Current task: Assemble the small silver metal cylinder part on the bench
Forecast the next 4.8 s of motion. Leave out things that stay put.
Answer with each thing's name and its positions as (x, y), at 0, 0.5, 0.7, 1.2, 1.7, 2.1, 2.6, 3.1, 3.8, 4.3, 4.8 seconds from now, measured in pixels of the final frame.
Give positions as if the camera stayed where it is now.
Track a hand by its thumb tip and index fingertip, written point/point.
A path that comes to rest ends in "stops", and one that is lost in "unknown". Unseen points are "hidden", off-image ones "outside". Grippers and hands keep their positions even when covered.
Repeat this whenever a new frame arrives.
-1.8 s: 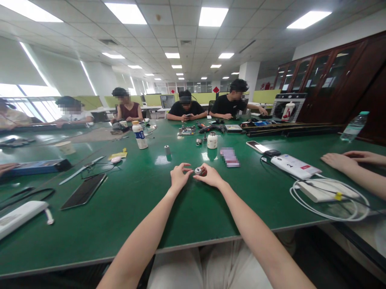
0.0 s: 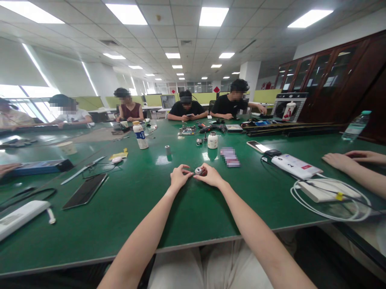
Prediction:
left hand: (192, 173)/(190, 169) (194, 166)/(192, 162) (199, 168)/(196, 163) (200, 168)/(196, 162) (199, 169)/(197, 161) (193, 168)/(191, 164) (198, 166)/(194, 162) (199, 167)/(196, 163) (201, 167)/(196, 162) (199, 170)/(197, 162) (192, 174)/(191, 170)

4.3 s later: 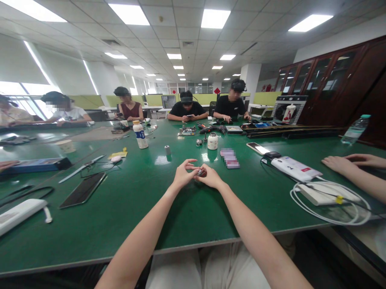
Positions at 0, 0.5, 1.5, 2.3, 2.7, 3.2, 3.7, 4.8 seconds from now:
left hand: (199, 171)/(197, 163) (192, 175)/(190, 171) (199, 170)/(197, 163) (198, 170)/(198, 164) (200, 168)/(196, 161) (192, 176)/(191, 169) (199, 169)/(196, 164) (191, 172)/(189, 168)

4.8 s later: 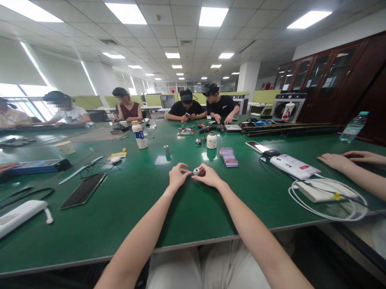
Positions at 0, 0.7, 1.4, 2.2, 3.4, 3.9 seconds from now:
left hand: (191, 171)/(188, 167) (197, 167)/(193, 163) (198, 169)/(195, 163) (191, 170)/(190, 166) (199, 170)/(199, 166) (198, 170)/(196, 165)

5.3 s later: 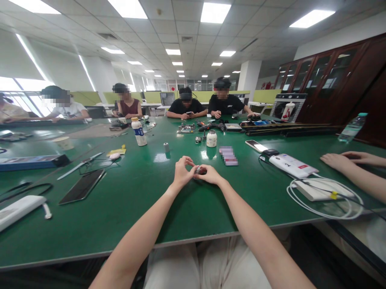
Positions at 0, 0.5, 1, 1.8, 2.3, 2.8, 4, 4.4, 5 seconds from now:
left hand: (197, 166)/(192, 162) (197, 166)/(194, 162) (197, 166)/(193, 159) (190, 171)/(188, 167) (196, 164)/(195, 161) (196, 164)/(193, 160) (189, 171)/(188, 167) (194, 164)/(193, 160) (198, 167)/(196, 161)

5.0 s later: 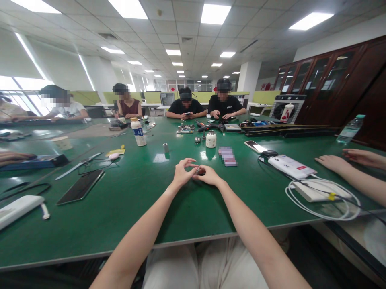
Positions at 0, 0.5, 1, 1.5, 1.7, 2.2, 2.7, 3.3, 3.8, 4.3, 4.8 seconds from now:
left hand: (197, 168)/(195, 162) (196, 166)/(193, 162) (190, 172)/(189, 169) (193, 163)/(192, 163) (196, 165)/(195, 164) (198, 166)/(195, 162) (197, 165)/(194, 162) (197, 166)/(196, 163) (196, 167)/(196, 162) (196, 168)/(193, 161) (189, 168)/(186, 164)

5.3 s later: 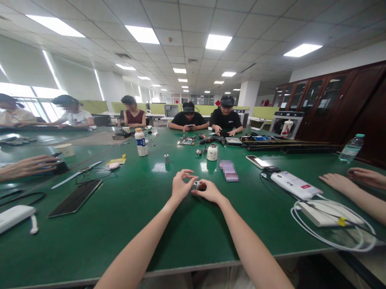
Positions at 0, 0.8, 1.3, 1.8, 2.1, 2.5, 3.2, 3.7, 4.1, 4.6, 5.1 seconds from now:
left hand: (196, 178)/(193, 174) (198, 181)/(197, 177) (195, 182)/(198, 175) (195, 178)/(196, 173) (189, 182)/(188, 177) (188, 178)/(187, 173) (197, 179)/(196, 176) (199, 185)/(197, 175) (202, 189)/(201, 180) stops
right hand: (192, 193)/(195, 187) (192, 193)/(196, 188) (192, 193)/(196, 187) (192, 193)/(196, 187) (192, 193)/(196, 187) (192, 193)/(196, 187) (192, 193)/(195, 187) (197, 190)/(194, 182) (204, 184)/(201, 174) (200, 179)/(199, 174) (199, 180)/(199, 175)

